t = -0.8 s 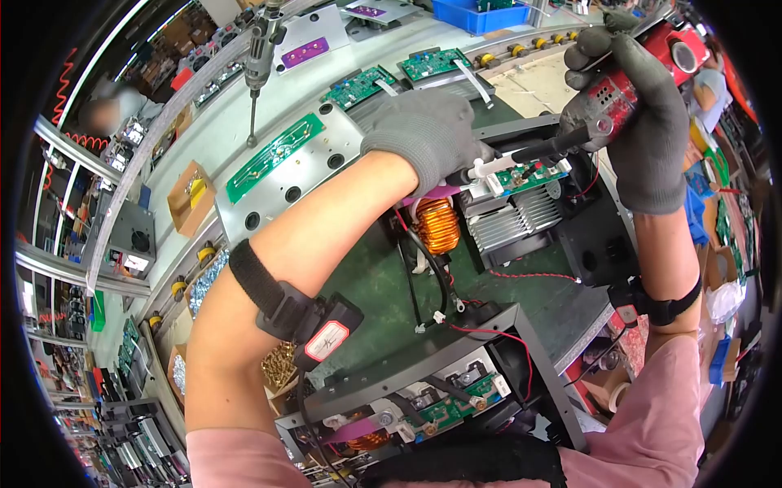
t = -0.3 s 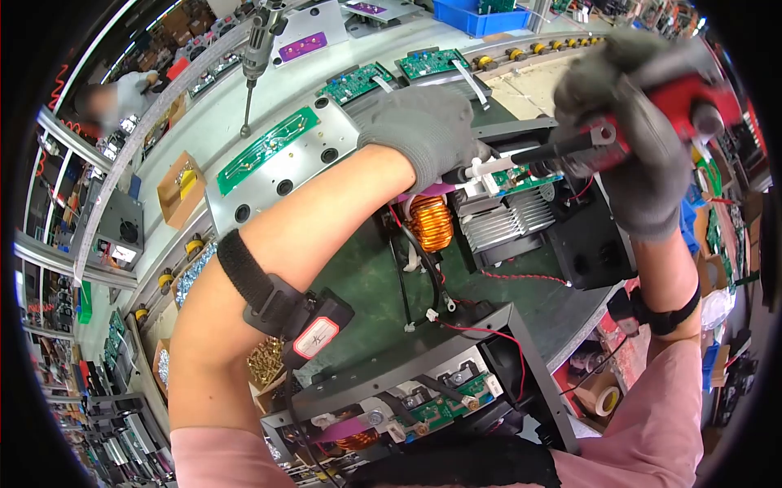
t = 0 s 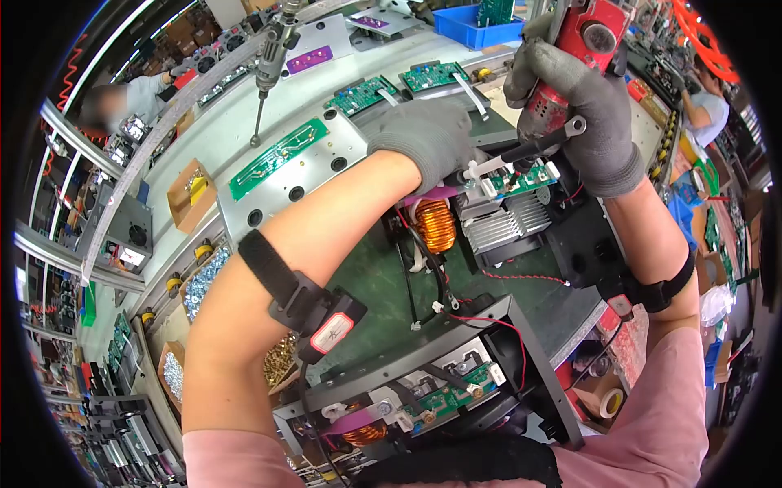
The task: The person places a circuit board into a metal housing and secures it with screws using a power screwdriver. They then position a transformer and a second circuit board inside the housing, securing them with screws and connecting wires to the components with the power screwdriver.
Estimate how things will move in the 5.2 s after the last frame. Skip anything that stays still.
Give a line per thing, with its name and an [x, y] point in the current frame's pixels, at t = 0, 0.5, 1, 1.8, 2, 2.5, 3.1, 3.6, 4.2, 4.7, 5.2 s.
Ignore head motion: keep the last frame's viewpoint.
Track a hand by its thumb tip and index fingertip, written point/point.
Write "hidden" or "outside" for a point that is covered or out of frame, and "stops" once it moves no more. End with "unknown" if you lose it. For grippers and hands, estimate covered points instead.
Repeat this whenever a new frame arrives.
red power screwdriver: [572, 67] [694, 51] hidden hidden hidden [674, 33] [627, 84] [621, 86] [590, 93] [593, 92] [564, 96]
black cable with ring terminal: [523, 151] [485, 103] [512, 60] [505, 76] [515, 79] [499, 141] hidden hidden [516, 146] stops
left hand: [473, 158]/[447, 135] [435, 34]/[454, 45] outside/[506, 38] [493, 56]/[463, 43] [504, 53]/[502, 66] [521, 121]/[507, 129] [511, 154]/[492, 130] [518, 150]/[512, 144] [501, 152]/[481, 136] [497, 158]/[469, 142] [499, 158]/[471, 141]

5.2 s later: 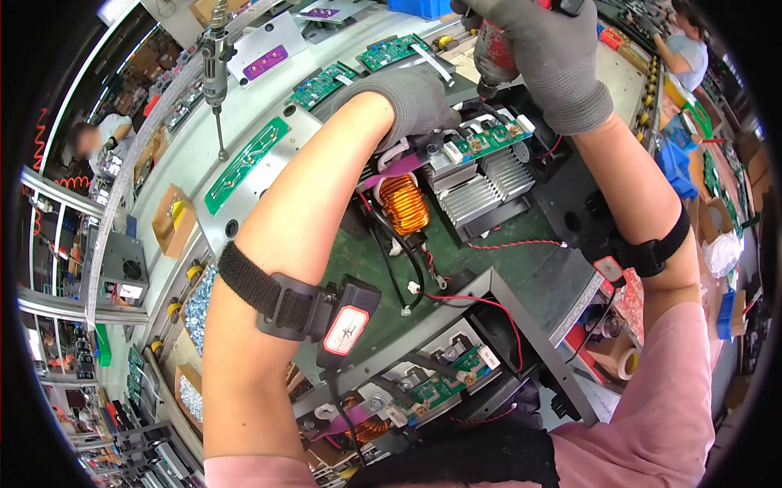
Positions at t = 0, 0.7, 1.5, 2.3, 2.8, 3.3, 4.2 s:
left hand: [458, 125]/[427, 112] [454, 113]/[431, 111] [352, 144]/[353, 104] [325, 444]/[286, 399] [325, 426]/[278, 409] [324, 426]/[284, 409] [332, 423]/[286, 403]

